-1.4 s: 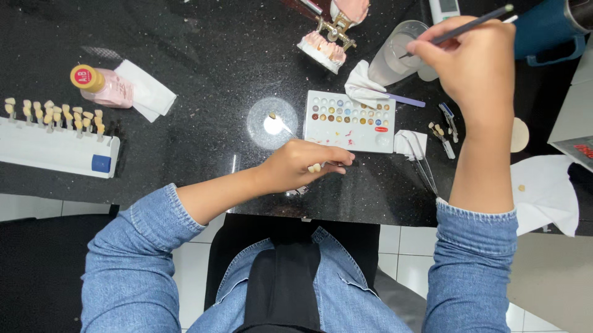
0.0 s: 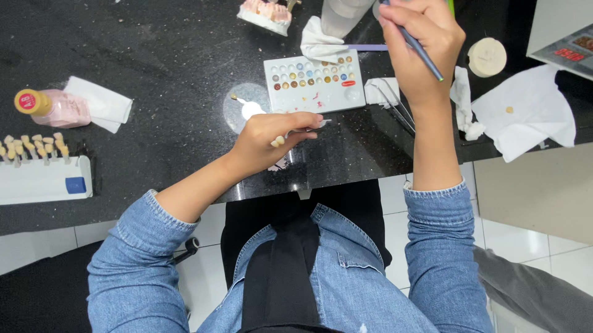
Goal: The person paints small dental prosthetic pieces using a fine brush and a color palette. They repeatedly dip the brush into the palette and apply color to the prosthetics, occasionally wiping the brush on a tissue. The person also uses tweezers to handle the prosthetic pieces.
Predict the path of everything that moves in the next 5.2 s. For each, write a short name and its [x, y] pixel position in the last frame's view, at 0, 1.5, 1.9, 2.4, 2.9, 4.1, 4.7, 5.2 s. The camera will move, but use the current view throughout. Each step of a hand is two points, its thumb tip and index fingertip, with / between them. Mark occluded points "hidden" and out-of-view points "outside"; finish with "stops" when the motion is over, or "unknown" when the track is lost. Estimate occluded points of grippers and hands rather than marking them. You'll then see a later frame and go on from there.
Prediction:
dark blue fine brush: [411, 42] [424, 46] [452, 8] [392, 61] [373, 73] [368, 73] [361, 118] [354, 128]
curved metal tweezers: [304, 130] [300, 134] [304, 141] [311, 154] [311, 153] [311, 153] [295, 128] [290, 131]
small ivory dental bridge: [278, 142] [277, 143] [284, 151] [294, 167] [298, 169] [299, 168] [281, 139] [281, 139]
left hand: [311, 138]/[317, 121] [312, 139]/[317, 125] [316, 149]/[322, 133] [318, 161]/[326, 144] [311, 156]/[322, 143] [311, 157]/[323, 142] [305, 134]/[304, 118] [296, 132]/[304, 116]
right hand: [380, 8]/outside [395, 2]/outside outside [356, 41]/[368, 43] [339, 58]/[354, 58] [331, 61]/[342, 56] [321, 123]/[332, 116] [311, 136]/[320, 130]

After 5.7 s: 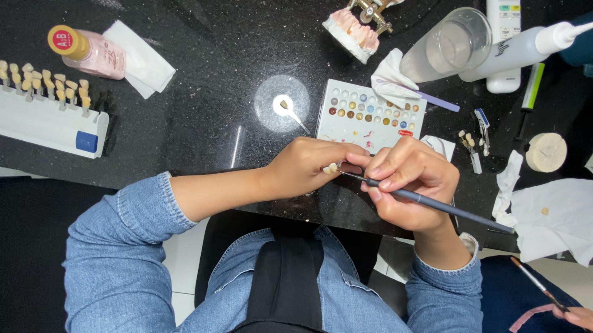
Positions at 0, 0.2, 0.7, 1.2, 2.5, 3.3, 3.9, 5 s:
dark blue fine brush: [427, 201] [429, 200] [432, 202] [429, 208] [433, 215] [431, 214] [430, 215] [425, 216]

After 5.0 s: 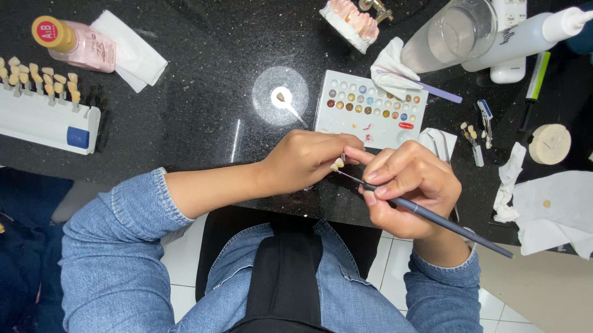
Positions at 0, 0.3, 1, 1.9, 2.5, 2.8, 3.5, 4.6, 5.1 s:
dark blue fine brush: [424, 213] [426, 216] [429, 215] [426, 217] [424, 220] [423, 222] [430, 218] [436, 218] [437, 219]

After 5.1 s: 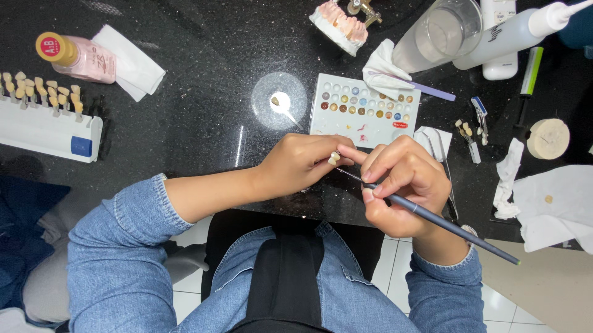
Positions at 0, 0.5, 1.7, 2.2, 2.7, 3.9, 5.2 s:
dark blue fine brush: [428, 215] [431, 214] [430, 210] [436, 209] [557, 53] [504, 44] [545, 70]
curved metal tweezers: hidden [336, 156] [335, 158] [337, 162] [346, 170] [335, 156] [339, 152]
small ivory dental bridge: [334, 158] [331, 162] [329, 165] [328, 168] [326, 174] [281, 168] [310, 158]
left hand: [342, 158]/[349, 149] [341, 161]/[349, 149] [338, 159]/[349, 149] [342, 163]/[353, 153] [354, 176]/[362, 163] [341, 156]/[346, 149] [346, 161]/[355, 147]
right hand: [363, 188]/[381, 191] [367, 188]/[383, 192] [366, 186]/[382, 189] [375, 182]/[392, 185] [503, 24]/[516, 13] [526, 32]/[521, 24] [469, 65]/[478, 57]

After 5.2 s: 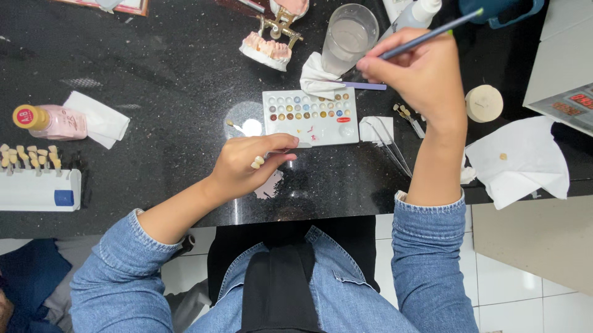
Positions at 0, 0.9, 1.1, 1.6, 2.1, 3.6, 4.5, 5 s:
dark blue fine brush: [414, 43] [404, 82] [348, 132] [336, 165] [344, 164] stops
small ivory dental bridge: [258, 162] [275, 162] [271, 168] [270, 174] stops
right hand: [358, 53]/[365, 46] [366, 73]/[355, 71] [343, 126]/[328, 125] [316, 166]/[322, 160] [309, 172]/[320, 167] stops

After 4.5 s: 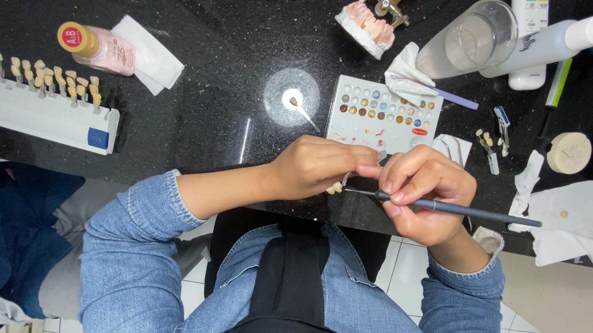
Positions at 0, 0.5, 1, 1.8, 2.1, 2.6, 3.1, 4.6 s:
dark blue fine brush: [443, 206] [445, 209] [448, 210] [450, 214] [468, 221] [464, 213] [462, 215] [462, 217]
curved metal tweezers: [352, 173] [351, 173] [348, 172] [350, 169] [353, 162] [351, 151] stops
small ivory dental bridge: [334, 188] [336, 187] [336, 184] [343, 180] [347, 196] [350, 185] stops
left hand: [356, 171]/[370, 160] [354, 170]/[369, 159] [356, 170]/[368, 160] [354, 167]/[361, 161] [346, 165]/[361, 153] [345, 153]/[357, 139] stops
right hand: [388, 199]/[402, 200] [389, 201]/[403, 201] [389, 200]/[404, 201] [392, 200]/[409, 202] [409, 212]/[428, 214] [401, 203]/[422, 204] [396, 202]/[416, 205] [394, 200]/[414, 205]

